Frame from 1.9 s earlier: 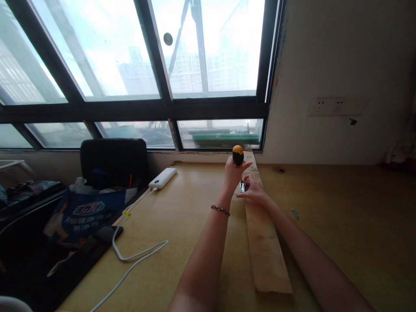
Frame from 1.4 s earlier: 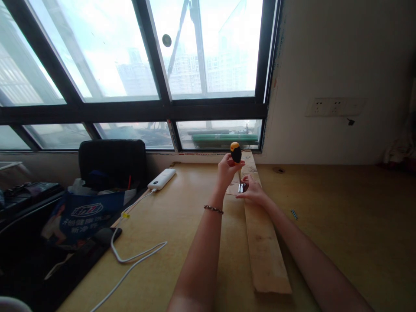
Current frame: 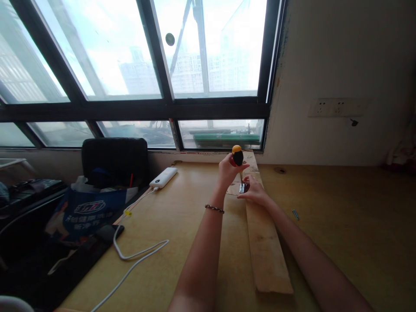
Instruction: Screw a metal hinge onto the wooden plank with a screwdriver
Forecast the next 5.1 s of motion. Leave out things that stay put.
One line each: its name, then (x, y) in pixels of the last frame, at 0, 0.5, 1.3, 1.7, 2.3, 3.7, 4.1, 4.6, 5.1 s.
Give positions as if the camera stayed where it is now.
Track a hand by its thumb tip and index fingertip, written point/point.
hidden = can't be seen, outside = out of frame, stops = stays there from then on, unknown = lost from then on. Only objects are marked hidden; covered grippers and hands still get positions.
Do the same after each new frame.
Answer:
black and yellow screwdriver: (239, 162) (239, 160) (232, 157) (232, 156) (225, 156) (237, 161) (238, 162) (237, 161) (244, 162)
left hand: (247, 165)/(240, 160) (245, 163)/(242, 155) (236, 161)/(234, 152) (237, 160)/(234, 153) (230, 156)/(226, 151) (242, 161)/(238, 155) (250, 159)/(240, 157) (247, 159)/(236, 157) (249, 162)/(240, 153)
right hand: (238, 197)/(244, 182) (239, 197)/(243, 182) (240, 200)/(240, 178) (240, 199)/(243, 175) (247, 194)/(252, 174) stops

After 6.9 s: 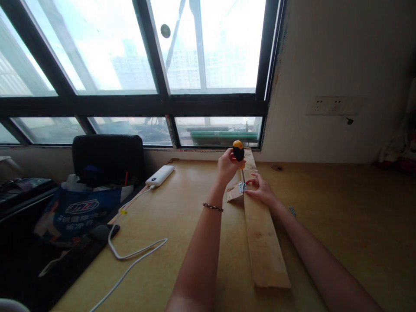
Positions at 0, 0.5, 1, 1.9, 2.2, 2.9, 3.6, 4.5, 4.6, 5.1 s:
black and yellow screwdriver: (240, 159) (240, 159) (243, 160) (244, 159) (245, 158) (246, 159) (244, 157) (226, 151) (227, 154) (214, 197)
left hand: (247, 162)/(240, 154) (248, 159)/(240, 155) (250, 162)/(244, 158) (248, 160)/(246, 160) (247, 160)/(247, 155) (251, 163)/(247, 159) (247, 165)/(248, 157) (229, 149)/(227, 150) (229, 153)/(226, 153) (215, 194)/(211, 196)
right hand: (246, 191)/(250, 175) (246, 190)/(250, 175) (246, 191)/(250, 175) (246, 191)/(250, 175) (246, 190)/(250, 175) (246, 191)/(250, 175) (246, 191)/(249, 176) (246, 191)/(250, 176) (246, 191)/(250, 176) (257, 180)/(259, 173)

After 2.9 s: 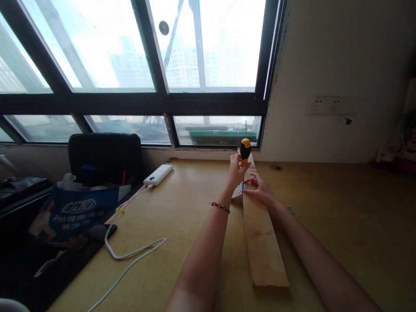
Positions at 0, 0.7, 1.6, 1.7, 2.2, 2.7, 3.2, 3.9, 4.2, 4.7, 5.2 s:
black and yellow screwdriver: (245, 158) (243, 156) (225, 150) (226, 153) (212, 197) (214, 199) stops
left hand: (250, 162)/(246, 158) (246, 164)/(247, 156) (228, 149)/(226, 149) (228, 152)/(225, 153) (214, 193)/(210, 195) (215, 196)/(209, 196) (216, 198)/(208, 196) (216, 193)/(206, 194) (230, 195)/(228, 198) (235, 189)/(245, 189) (238, 192)/(241, 190)
right hand: (245, 190)/(249, 175) (244, 190)/(248, 175) (245, 190)/(249, 175) (245, 190)/(249, 176) (256, 180)/(258, 172) (299, 199)/(298, 200) (290, 209)/(289, 208) (291, 208)/(289, 209) (291, 208)/(289, 209) (289, 207)/(287, 208) (283, 196)/(283, 195)

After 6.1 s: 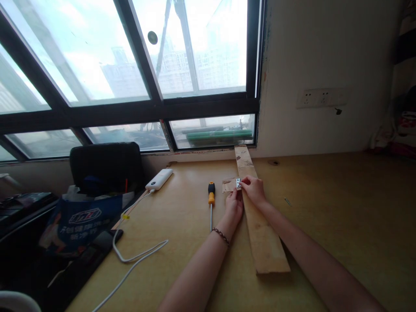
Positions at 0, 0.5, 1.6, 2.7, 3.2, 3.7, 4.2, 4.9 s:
right hand: (240, 182)/(241, 183) (241, 185)/(238, 186) (238, 185)/(240, 187) (269, 185)/(270, 184) (246, 183)/(246, 184) (245, 185)/(243, 184) (241, 190)/(243, 172) (237, 191)/(238, 176)

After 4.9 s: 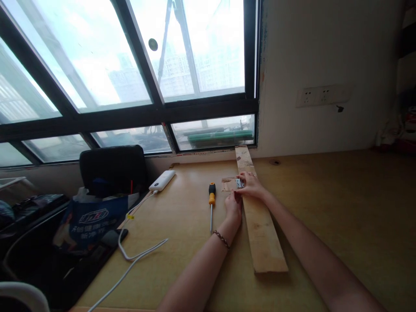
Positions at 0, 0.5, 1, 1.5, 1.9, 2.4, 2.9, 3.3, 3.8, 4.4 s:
black and yellow screwdriver: (212, 198) (212, 192) (212, 178) (212, 158) (217, 160) (221, 161) stops
left hand: (235, 190)/(239, 189) (214, 190)/(208, 188) unknown

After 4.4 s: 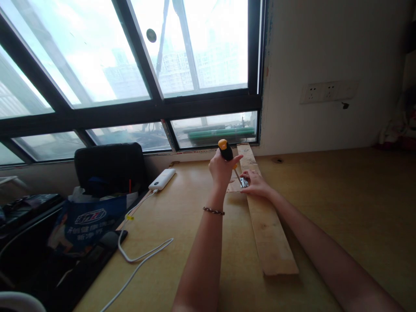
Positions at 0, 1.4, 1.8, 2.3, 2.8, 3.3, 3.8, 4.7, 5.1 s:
black and yellow screwdriver: (229, 158) (239, 156) stops
left hand: (240, 156)/(228, 155) (248, 159)/(238, 159) (243, 158)/(237, 155) (246, 162)/(244, 162) (249, 159)/(240, 163) (240, 155)/(231, 149) (243, 156)/(237, 152) (245, 163)/(240, 157) (244, 160)/(239, 156)

